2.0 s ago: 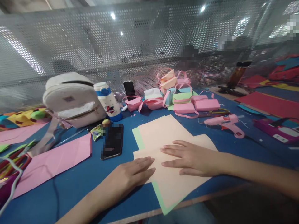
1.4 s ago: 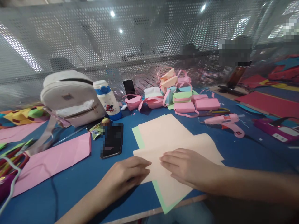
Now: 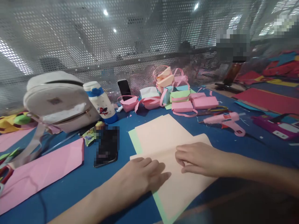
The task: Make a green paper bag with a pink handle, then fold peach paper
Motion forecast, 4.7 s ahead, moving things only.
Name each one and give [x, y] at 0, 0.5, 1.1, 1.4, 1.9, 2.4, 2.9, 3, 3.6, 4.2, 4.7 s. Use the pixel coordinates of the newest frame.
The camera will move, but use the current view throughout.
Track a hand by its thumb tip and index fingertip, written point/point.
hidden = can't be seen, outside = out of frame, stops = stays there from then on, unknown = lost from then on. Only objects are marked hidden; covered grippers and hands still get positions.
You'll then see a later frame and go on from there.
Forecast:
folded peach paper sheet: [174, 162] [173, 159] [173, 159] [174, 160] [174, 158] [175, 159] [176, 157] [175, 156] [174, 157] stops
left hand: [159, 180]/[172, 173] [168, 175]/[180, 167] [168, 176]/[184, 169] [169, 176]/[184, 169] [170, 177]/[185, 169] [170, 175]/[185, 168] [171, 178]/[185, 169] [172, 178]/[185, 169] stops
right hand: [181, 171]/[185, 168] [188, 173]/[187, 167] [170, 150]/[171, 155] [159, 150]/[161, 154] [134, 154]/[139, 157] [135, 154]/[137, 158] [165, 143]/[165, 148] [175, 140]/[174, 145] [199, 135]/[197, 137] [200, 137]/[195, 142] [256, 136]/[257, 132]

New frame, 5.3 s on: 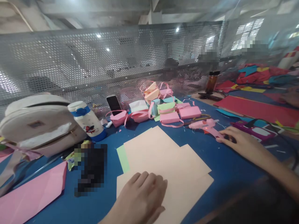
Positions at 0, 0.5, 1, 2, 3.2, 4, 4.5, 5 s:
folded peach paper sheet: [164, 174] [161, 178] [160, 166] [157, 178] [153, 159] stops
left hand: [163, 205]/[164, 184] [146, 193]/[151, 189] [127, 168]/[133, 168] [120, 180]/[125, 174] [121, 176]/[124, 161] [119, 176]/[125, 165] unknown
right hand: [219, 136]/[217, 137] [199, 182]/[192, 173] [178, 149]/[180, 147] [180, 135]/[182, 136] [130, 164]/[136, 168] [131, 164]/[137, 167] [133, 164]/[136, 166] [134, 164]/[136, 166]

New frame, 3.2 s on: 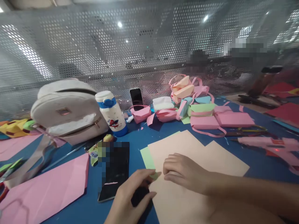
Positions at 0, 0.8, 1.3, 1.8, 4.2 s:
left hand: [152, 189]/[157, 171] [152, 191]/[162, 179] unknown
right hand: [162, 176]/[168, 181] [164, 175]/[171, 182] [165, 175]/[169, 179] [165, 175]/[167, 178] [164, 175]/[166, 175]

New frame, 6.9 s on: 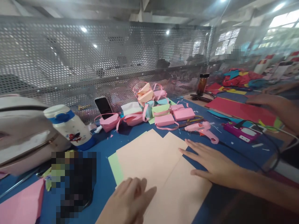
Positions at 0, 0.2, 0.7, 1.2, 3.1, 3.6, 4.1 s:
folded peach paper sheet: [156, 171] [157, 172] [156, 169] [157, 174] [151, 183] [150, 170] [147, 172]
left hand: [141, 200]/[152, 185] [139, 205]/[139, 166] [135, 209]/[137, 165] [136, 205]/[140, 170] outside/[133, 216] [121, 207]/[136, 187] outside/[162, 199]
right hand: [190, 174]/[180, 150] [183, 164]/[177, 151] [165, 159]/[157, 149] [166, 153]/[158, 152] unknown

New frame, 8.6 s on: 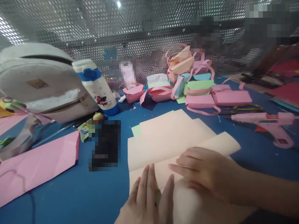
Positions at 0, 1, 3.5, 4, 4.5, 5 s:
folded peach paper sheet: [180, 159] [180, 160] [185, 164] [179, 157] outside [168, 177]
left hand: [158, 196]/[172, 177] [117, 214]/[144, 195] unknown
right hand: [183, 182]/[169, 168] [182, 174]/[170, 171] [182, 155]/[174, 163] [217, 148]/[200, 149] [227, 158]/[209, 127] [204, 156]/[201, 150]

